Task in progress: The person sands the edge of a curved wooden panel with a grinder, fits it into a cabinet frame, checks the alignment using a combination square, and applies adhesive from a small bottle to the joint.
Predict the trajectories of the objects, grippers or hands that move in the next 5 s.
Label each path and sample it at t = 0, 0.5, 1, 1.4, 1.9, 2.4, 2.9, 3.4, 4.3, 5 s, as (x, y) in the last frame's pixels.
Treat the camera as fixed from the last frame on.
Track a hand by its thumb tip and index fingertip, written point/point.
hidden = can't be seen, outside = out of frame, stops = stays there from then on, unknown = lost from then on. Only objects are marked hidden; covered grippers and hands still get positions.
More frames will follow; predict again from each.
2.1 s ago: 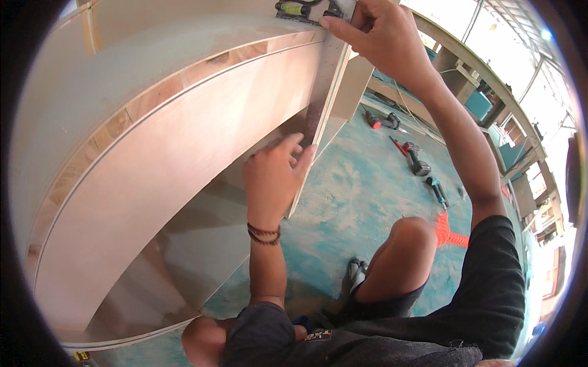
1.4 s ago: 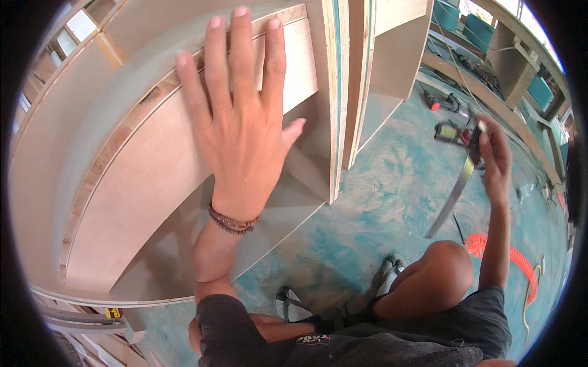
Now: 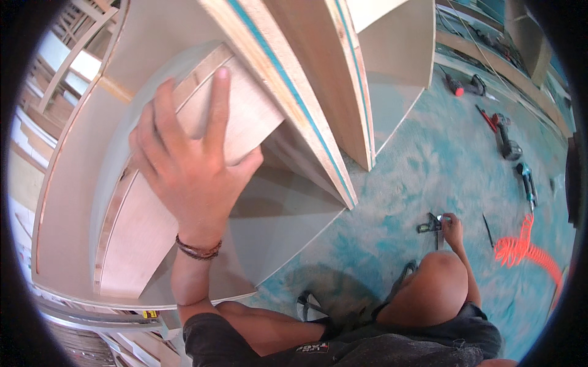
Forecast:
small white glue bottle with thin nozzle: hidden (486, 89) (486, 89) (486, 89) (486, 89) (486, 89) (488, 96) (510, 106) (371, 191) outside
right hand: (442, 219)/(444, 214) (464, 232)/(465, 228) (473, 237)/(474, 235) (481, 192)/(483, 188) (498, 175)/(507, 172) (496, 176)/(505, 174) (494, 178)/(503, 176) (498, 179)/(507, 175) (392, 217)/(388, 159) (231, 47)/outside

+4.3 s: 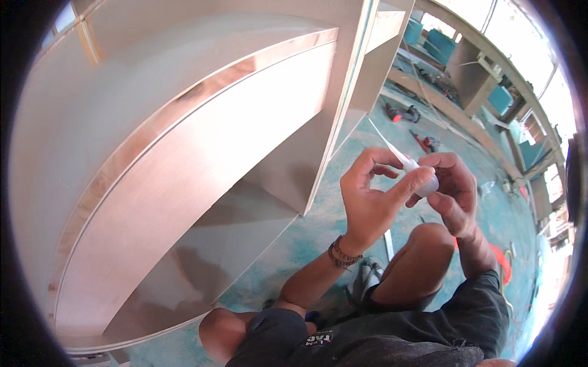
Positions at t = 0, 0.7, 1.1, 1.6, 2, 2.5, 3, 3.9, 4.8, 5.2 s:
small white glue bottle with thin nozzle: (418, 176) (460, 61) (447, 36) (443, 25) (441, 7) (443, 10) (434, 21) (442, 32) (430, 36) (421, 48)
left hand: (423, 172)/(404, 158) (294, 148)/(261, 139) (281, 142)/(245, 133) (275, 137)/(244, 130) (276, 115)/(247, 110) (270, 116)/(233, 114) (267, 119)/(241, 115) (264, 120)/(244, 116) (261, 118)/(237, 115) (261, 116)/(235, 115)
right hand: (427, 194)/(421, 158) (451, 73)/(457, 49) (434, 53)/(437, 29) (427, 38)/(428, 17) (429, 16)/outside (431, 20)/(431, 1) (416, 32)/(419, 12) (430, 45)/(433, 26) (418, 51)/(422, 30) (407, 61)/(411, 40)

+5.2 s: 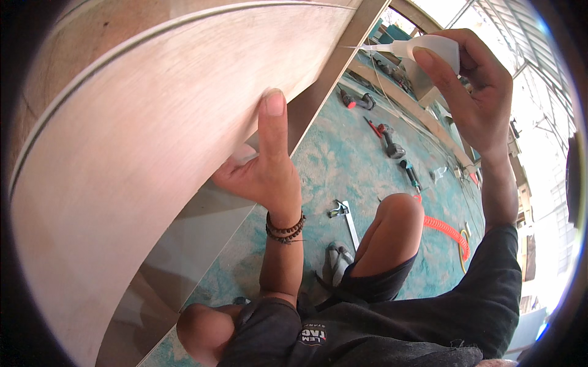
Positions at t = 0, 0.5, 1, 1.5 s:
small white glue bottle with thin nozzle: (427, 50) (427, 49) (417, 63) (413, 58)
right hand: (424, 62)/(427, 44) (424, 61)/(425, 42) (409, 72)/(414, 53) (409, 70)/(414, 52)

